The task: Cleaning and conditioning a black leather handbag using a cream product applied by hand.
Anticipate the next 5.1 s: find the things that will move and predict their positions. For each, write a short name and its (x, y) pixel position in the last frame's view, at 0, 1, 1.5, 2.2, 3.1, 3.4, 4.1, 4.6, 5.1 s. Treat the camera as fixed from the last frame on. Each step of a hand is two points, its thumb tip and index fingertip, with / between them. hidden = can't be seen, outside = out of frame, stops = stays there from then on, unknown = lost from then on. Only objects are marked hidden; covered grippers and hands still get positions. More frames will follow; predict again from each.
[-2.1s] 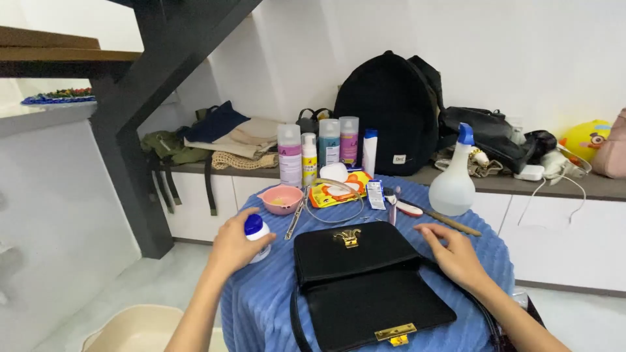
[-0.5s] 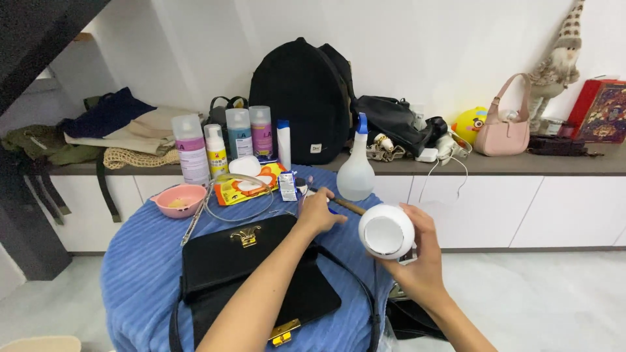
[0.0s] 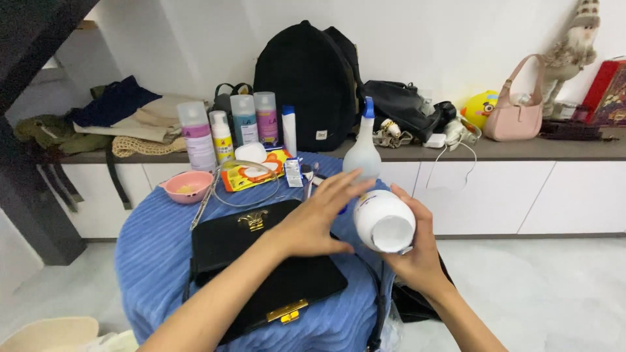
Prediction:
white cream jar: (384, 221) (261, 234) (253, 233) (245, 239) (226, 222) (157, 204) (166, 228) stops
left hand: (349, 256)/(372, 183) (230, 244)/(246, 216) (219, 242)/(238, 217) (213, 241)/(227, 223) (216, 243)/(194, 206) (180, 233)/(124, 196) (186, 255)/(131, 206) (233, 245)/(234, 217) (231, 246)/(239, 230)
right hand: (373, 246)/(401, 200) outside/(234, 323) outside/(215, 319) outside/(189, 323) (324, 239)/(271, 258) (388, 241)/(357, 218) (312, 333)/(317, 267) (340, 330)/(346, 239) (307, 349)/(323, 265)

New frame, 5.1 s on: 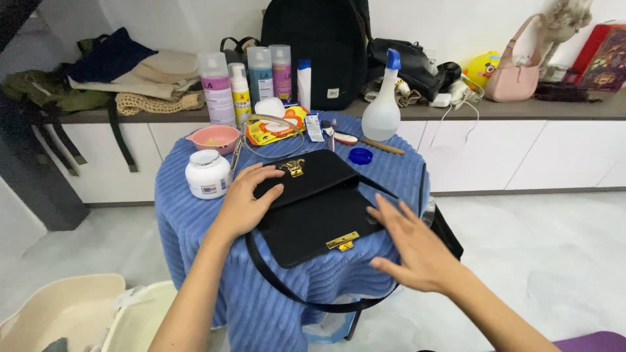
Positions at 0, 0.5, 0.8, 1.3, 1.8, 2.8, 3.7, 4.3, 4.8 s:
black leather handbag with gold clasp: (313, 203) (309, 205) (307, 205) (302, 207) stops
right hand: (370, 264)/(377, 196) (378, 254)/(386, 192) (378, 253)/(383, 198) (360, 278)/(359, 214) (381, 240)/(380, 199) (369, 243)/(377, 193) (361, 246)/(361, 214) (358, 260)/(349, 226) (355, 245)/(358, 205)

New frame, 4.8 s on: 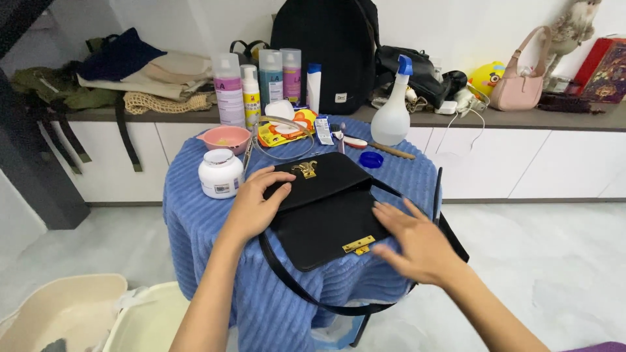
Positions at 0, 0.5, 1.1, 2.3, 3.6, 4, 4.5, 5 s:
left hand: (288, 186)/(296, 178) (287, 186)/(296, 177) (287, 186)/(295, 178) (299, 217)/(296, 167) (295, 192)/(286, 162) (296, 193)/(287, 163) (296, 196)/(288, 167) (297, 198)/(289, 170)
right hand: (372, 250)/(373, 209) (372, 279)/(358, 229) (360, 264)/(355, 212) (368, 284)/(356, 225) (384, 253)/(368, 219) (390, 251)/(375, 218) (370, 269)/(368, 214) (382, 283)/(353, 238)

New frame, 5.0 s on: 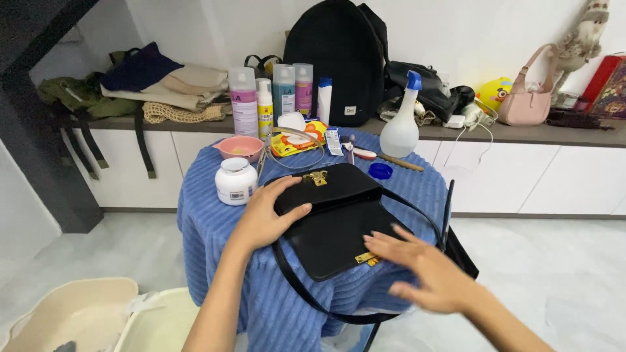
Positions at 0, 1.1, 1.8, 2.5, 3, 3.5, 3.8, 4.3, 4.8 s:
right hand: (392, 289)/(363, 246) (349, 246)/(350, 214) (349, 235)/(355, 210) (408, 302)/(384, 239) (389, 289)/(389, 228) (405, 262)/(405, 212) (403, 255)/(409, 217) (424, 253)/(452, 196) (393, 262)/(374, 217)

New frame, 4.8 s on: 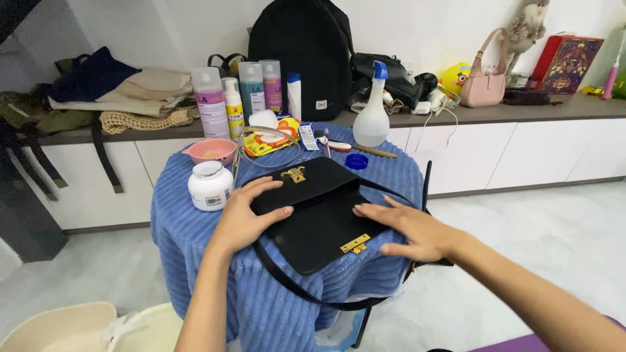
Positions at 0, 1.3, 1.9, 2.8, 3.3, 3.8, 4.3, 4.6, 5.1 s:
right hand: (376, 249)/(354, 208) (345, 253)/(353, 211) (321, 226)/(327, 205) (341, 241)/(338, 215) (385, 259)/(367, 228) (408, 214)/(375, 197) (404, 205)/(382, 196) (354, 236)/(320, 238) (368, 209)/(345, 194)

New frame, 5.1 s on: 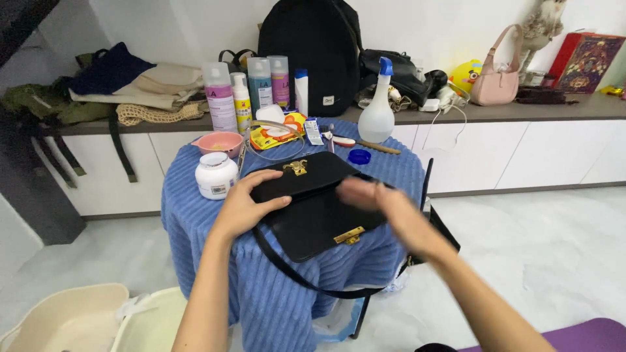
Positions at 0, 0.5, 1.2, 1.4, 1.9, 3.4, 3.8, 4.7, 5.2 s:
white cream jar: (216, 176) (216, 176) (216, 176) (216, 176) (216, 176) (216, 176) (216, 176) (218, 168) (289, 160)
left hand: (290, 200)/(282, 173) (289, 199)/(282, 172) (279, 180)/(269, 151) (280, 181)/(268, 153) (280, 181)/(270, 154) (283, 185)/(264, 151) (278, 177)/(259, 144) (236, 187)/(201, 155) (280, 181)/(286, 137)
right hand: (363, 199)/(342, 185) (345, 191)/(347, 191) (304, 235)/(303, 227) (364, 172)/(364, 194) (367, 200)/(361, 193) (333, 214)/(332, 197) (317, 243)/(313, 216) (372, 163)/(373, 152) (347, 209)/(343, 206)

